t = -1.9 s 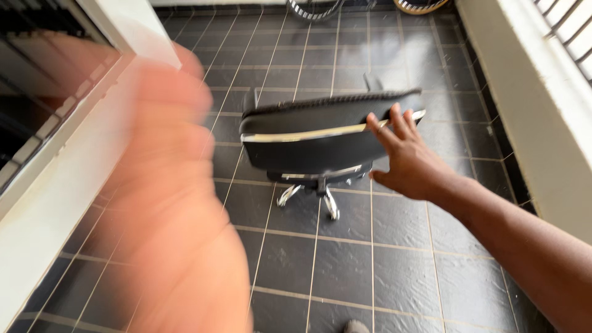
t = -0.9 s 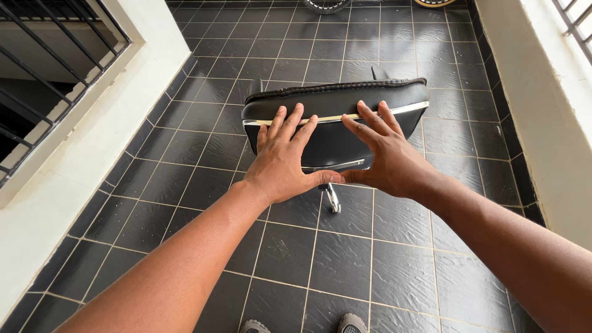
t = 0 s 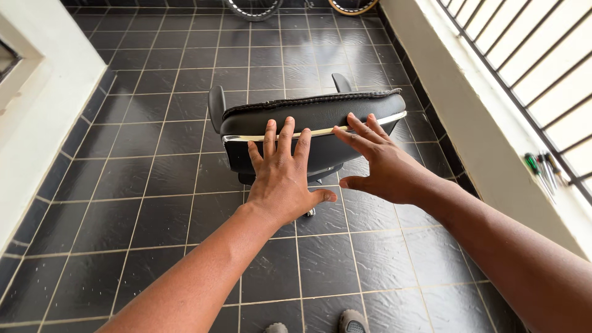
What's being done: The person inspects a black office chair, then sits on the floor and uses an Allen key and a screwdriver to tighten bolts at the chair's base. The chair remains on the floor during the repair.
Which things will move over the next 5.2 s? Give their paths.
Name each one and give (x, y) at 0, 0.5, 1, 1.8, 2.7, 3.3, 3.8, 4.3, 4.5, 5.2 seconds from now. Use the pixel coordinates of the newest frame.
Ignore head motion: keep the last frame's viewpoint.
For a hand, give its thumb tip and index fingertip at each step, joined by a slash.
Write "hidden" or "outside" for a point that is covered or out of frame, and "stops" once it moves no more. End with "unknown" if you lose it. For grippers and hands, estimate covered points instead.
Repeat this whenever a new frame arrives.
black office chair: (313, 148) (325, 149) (324, 149) (326, 151) (313, 158) (320, 143) (302, 118) stops
left hand: (334, 202)/(305, 129) (337, 195)/(301, 133) (331, 204)/(300, 138) (328, 203)/(300, 136) (284, 188)/(246, 132) (350, 188)/(342, 164) (252, 140)/(275, 149) (181, 135)/(241, 152) (180, 135)/(240, 152) (195, 137)/(260, 170)
right hand: (339, 189)/(331, 126) (329, 194)/(330, 134) (328, 196)/(330, 137) (333, 196)/(329, 137) (336, 185)/(340, 129) (343, 167)/(353, 121) (361, 180)/(373, 140) (358, 183)/(368, 135) (357, 185)/(366, 137) (467, 126)/(358, 152)

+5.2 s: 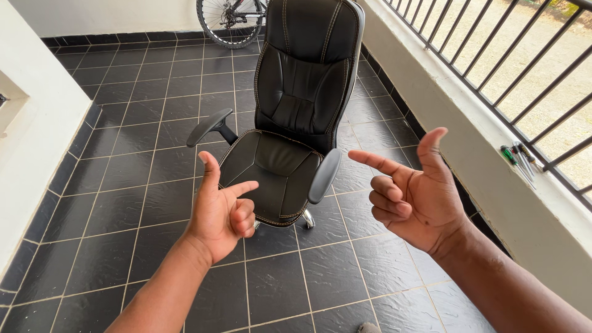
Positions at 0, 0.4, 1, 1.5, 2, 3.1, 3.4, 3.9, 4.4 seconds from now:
left hand: (197, 153)/(256, 184) (212, 154)/(283, 196) (256, 156)/(296, 204) (282, 176)/(292, 185) (277, 171)/(282, 177) (266, 119)/(275, 151) (291, 91)/(300, 118) (226, 117)/(229, 136) (194, 129)/(193, 149)
right hand: (445, 125)/(351, 157) (437, 146)/(343, 174) (409, 145)/(333, 180) (408, 156)/(324, 177) (404, 151)/(328, 177) (347, 118)/(334, 129) (308, 110)/(297, 107) (316, 93)/(307, 115) (299, 94)/(293, 117)

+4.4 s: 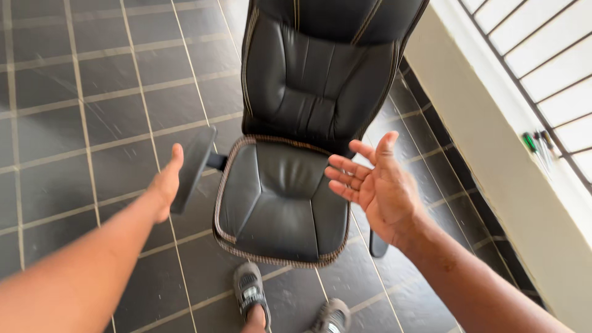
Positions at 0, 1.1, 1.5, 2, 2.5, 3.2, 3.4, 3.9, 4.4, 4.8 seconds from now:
black office chair: (298, 137) (290, 130) (283, 126) (285, 126) (250, 142) (258, 179) (250, 177) (243, 175) (246, 202) (260, 208)
left hand: (176, 151)/(173, 168) (172, 137)/(167, 156) (179, 135)/(172, 155) (185, 163)/(184, 179) (230, 225)/(231, 246) (131, 137)/(69, 60) (98, 135)/(8, 67) (9, 54)/(58, 74) (75, 200)/(143, 216) (160, 195)/(93, 107)
right hand: (396, 137)/(352, 145) (398, 178)/(353, 182) (367, 173)/(327, 175) (387, 192)/(345, 193) (384, 224)/(346, 225) (422, 244)/(367, 234) (423, 245)/(360, 229) (443, 259)/(336, 219) (373, 309)/(275, 233) (333, 328)/(300, 242)

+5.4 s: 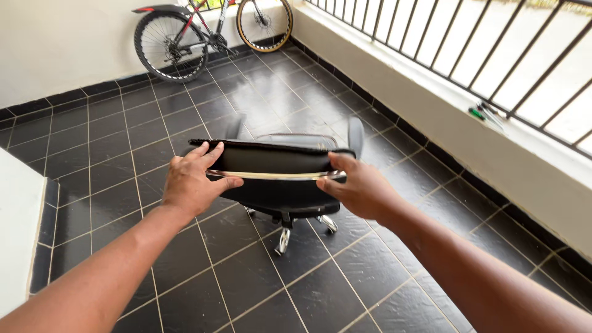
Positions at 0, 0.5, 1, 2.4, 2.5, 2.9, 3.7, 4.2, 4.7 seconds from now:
black office chair: (282, 180) (329, 171) (297, 162) (291, 172) (284, 172) (290, 167) (318, 194) (323, 182) (336, 194)
left hand: (242, 183)/(220, 144) (308, 181)/(282, 145) (260, 217)/(242, 198) (312, 227)/(298, 219) (314, 225)/(304, 217) (331, 224)/(330, 202) (305, 247)/(305, 254) (348, 222)/(348, 227) (262, 163)/(248, 180)
right hand: (318, 182)/(331, 154) (357, 186)/(354, 150) (351, 177)/(351, 152) (368, 191)/(362, 184) (372, 190)/(367, 182) (377, 184)/(370, 170) (357, 214)/(358, 199) (364, 239)/(364, 212) (395, 221)/(383, 200)

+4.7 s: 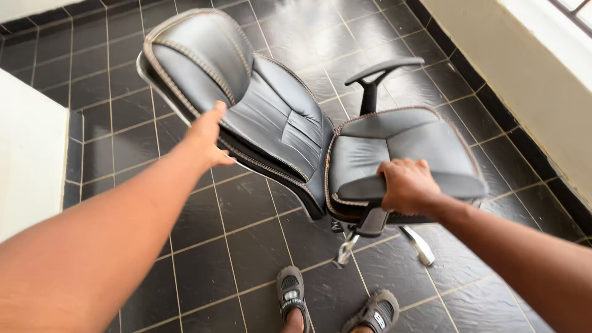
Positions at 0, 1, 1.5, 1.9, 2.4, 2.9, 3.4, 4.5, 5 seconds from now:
black office chair: (319, 157) (361, 211) (365, 214) (368, 212) (356, 208) (357, 204) (353, 207) (356, 220) (356, 220)
left hand: (221, 102)/(212, 120) (294, 202)/(287, 204) (310, 208)/(303, 211) (318, 207)/(313, 208) (323, 195)/(321, 203) (338, 179)/(341, 175) (344, 165)/(346, 158) (385, 158)/(348, 137) (403, 162)/(354, 143)
right hand: (387, 205)/(380, 174) (384, 200)/(351, 179) (366, 191)/(341, 170) (343, 185)/(342, 184) (338, 174)/(335, 161) (345, 143)/(357, 123) (478, 154)/(440, 153) outside/(496, 200) outside/(516, 197)

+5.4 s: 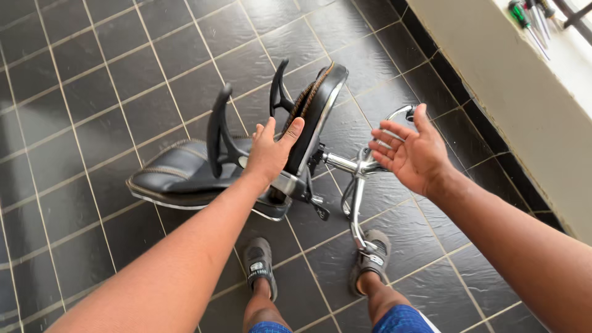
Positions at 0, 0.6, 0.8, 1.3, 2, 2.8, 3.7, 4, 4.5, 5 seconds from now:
left hand: (303, 125)/(271, 120) (338, 161)/(312, 160) (333, 165)/(309, 163) (339, 148)/(340, 144) (349, 138)/(336, 138) (392, 110)/(412, 138) outside outside outside/(581, 7) (538, 27)/(528, 41)
right hand: (426, 108)/(381, 126) (410, 142)/(373, 158) (407, 152)/(371, 167) (362, 166)/(338, 166) (382, 157)/(333, 160) (440, 118)/(388, 140) outside outside outside (554, 31)/(565, 30)

